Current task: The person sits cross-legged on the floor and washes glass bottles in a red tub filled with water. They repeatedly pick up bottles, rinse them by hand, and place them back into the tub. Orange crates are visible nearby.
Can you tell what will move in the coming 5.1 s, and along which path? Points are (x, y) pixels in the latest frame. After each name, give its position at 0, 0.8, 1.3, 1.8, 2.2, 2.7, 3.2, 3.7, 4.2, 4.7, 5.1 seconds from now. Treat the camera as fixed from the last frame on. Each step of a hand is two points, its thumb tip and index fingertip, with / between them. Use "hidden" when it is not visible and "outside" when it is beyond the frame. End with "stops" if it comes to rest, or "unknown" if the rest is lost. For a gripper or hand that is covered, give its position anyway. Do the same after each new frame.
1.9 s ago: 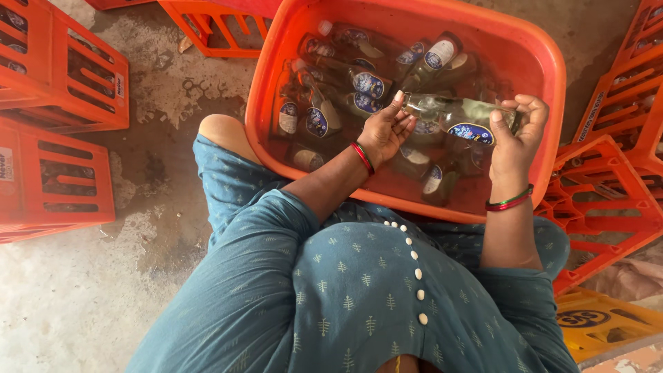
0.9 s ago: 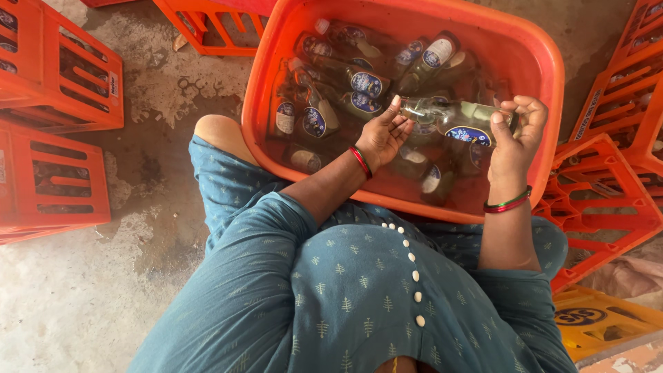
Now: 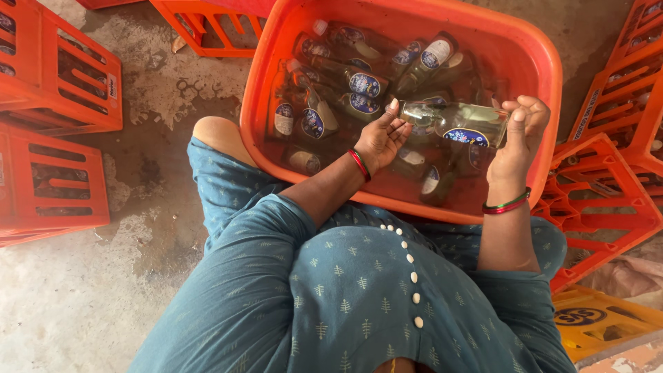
right hand: (522, 112)/(522, 102) (557, 125)/(527, 100) (556, 123)/(528, 99) (550, 123)/(525, 101) (547, 122)/(524, 101) (540, 122)/(522, 102) (537, 122)/(521, 103) (535, 121)/(520, 104) (528, 117)/(521, 105) (497, 128)/(521, 103) (496, 119)/(534, 104)

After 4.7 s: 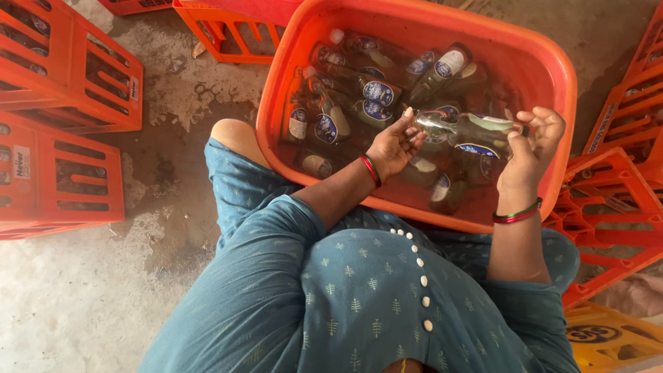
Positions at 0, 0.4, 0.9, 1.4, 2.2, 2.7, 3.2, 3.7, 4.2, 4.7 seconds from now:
clear glass bottle with blue and white label: (473, 133) (475, 124) (477, 123) (443, 129) (423, 150) (432, 121) (469, 112) (473, 115) stops
left hand: (407, 110)/(413, 121) (406, 108)/(413, 120) (410, 117)/(414, 121) (397, 122)/(392, 122) (386, 131)/(381, 131) (399, 91)/(387, 81) (397, 101)/(395, 94) (404, 112)/(403, 110) (405, 118)/(404, 114) (405, 119)/(402, 110)
right hand: (512, 136)/(537, 112) (512, 127)/(551, 113) (511, 129)/(557, 120) (464, 137)/(471, 132) (437, 158)/(462, 141) (469, 126)/(471, 122) (495, 123)/(526, 108) (505, 124)/(536, 112) stops

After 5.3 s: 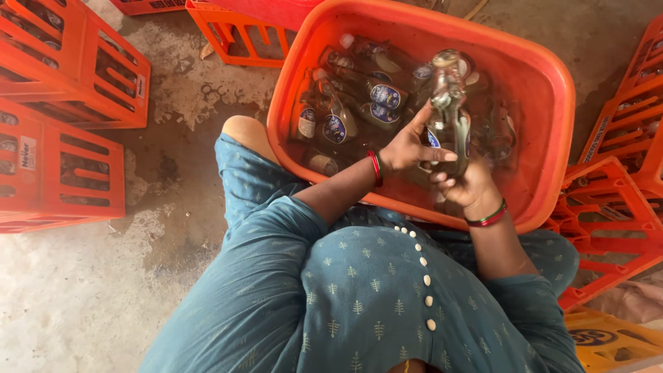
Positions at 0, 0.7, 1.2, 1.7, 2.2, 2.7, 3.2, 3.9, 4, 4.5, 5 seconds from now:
clear glass bottle with blue and white label: (449, 122) (492, 165) (649, 216) (544, 206) hidden hidden hidden hidden hidden hidden hidden
clear glass bottle with blue and white label: (454, 190) (454, 190) (454, 190) (454, 190) (454, 190) (451, 182) (458, 135) (470, 137) (463, 131) (508, 130) (504, 126)
left hand: (450, 157)/(447, 92) (466, 193)/(489, 129) (399, 169)/(394, 145) (397, 158)/(391, 144) (416, 151)/(415, 143) (473, 157)/(466, 138) (419, 91)/(403, 95) (411, 102)/(408, 107) (412, 101)/(413, 104) (435, 108)/(441, 106) (447, 86)/(455, 85)
right hand: (474, 132)/(436, 150) (514, 158)/(529, 153) outside (539, 198)/(552, 197) (570, 179)/(576, 177) (548, 159)/(549, 153) (479, 151)/(491, 129) (502, 136)/(515, 125) (483, 147)/(511, 130) (553, 133)/(533, 137) (541, 136)/(512, 138)

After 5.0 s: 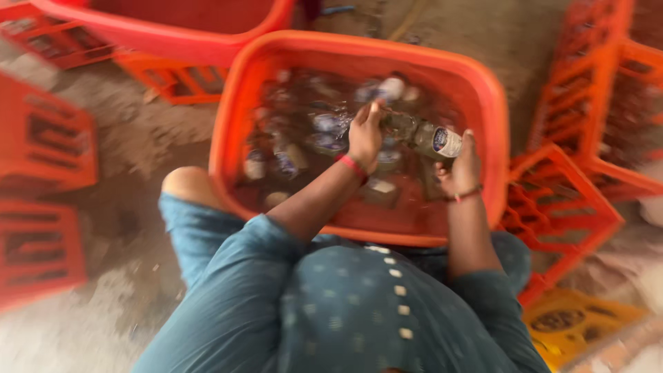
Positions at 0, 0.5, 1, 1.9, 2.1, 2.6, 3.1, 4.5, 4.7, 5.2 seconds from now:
clear glass bottle with blue and white label: (425, 136) (408, 147) (433, 149) (373, 158) (370, 155) (380, 142) (381, 151) (376, 153) stops
left hand: (373, 102)/(382, 99) (377, 115)/(371, 110) (417, 129)/(375, 103) (385, 116)/(354, 113) (368, 102)/(348, 88) (356, 116)/(359, 103) (339, 132)/(354, 127) (335, 138)/(354, 137) stops
right hand: (469, 136)/(445, 141) (461, 137)/(458, 134) (476, 143)/(455, 136) (442, 140)/(430, 140) (437, 140)/(422, 135) (450, 140)/(437, 132) (449, 142)/(446, 136) (436, 145)/(445, 131) (435, 143)/(444, 132) (422, 145)/(438, 125)

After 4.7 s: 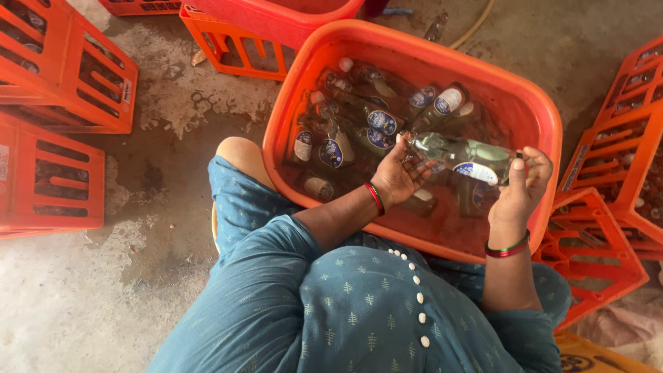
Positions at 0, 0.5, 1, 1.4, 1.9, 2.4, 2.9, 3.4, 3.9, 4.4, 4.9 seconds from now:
clear glass bottle with blue and white label: (467, 159) (465, 156) (450, 178) (446, 178) (459, 166) (458, 165) (451, 163) (438, 154) stops
left hand: (399, 134)/(415, 137) (399, 132)/(415, 138) (408, 143)/(416, 150) (403, 144)/(409, 151) (401, 134)/(390, 138) (398, 134)/(400, 143) stops
right hand: (517, 161)/(527, 153) (498, 160)/(520, 145) (473, 192)/(484, 169) (460, 199)/(476, 175) (488, 181)/(506, 161) (482, 181)/(505, 160) (473, 188)/(494, 157) (457, 176)/(477, 146) stops

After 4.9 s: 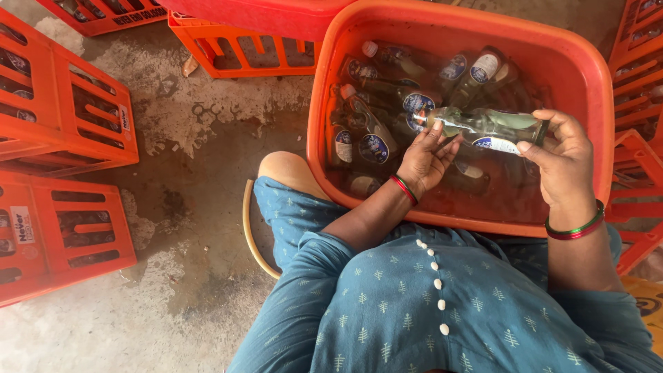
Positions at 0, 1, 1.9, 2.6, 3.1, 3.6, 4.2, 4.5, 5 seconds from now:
left hand: (437, 123)/(442, 124) (436, 123)/(442, 126) (436, 121)/(442, 123) (437, 120)/(443, 121) (437, 122)/(443, 126) (437, 121)/(442, 125) (433, 120)/(444, 128) (434, 121)/(445, 129) (428, 113)/(442, 116)

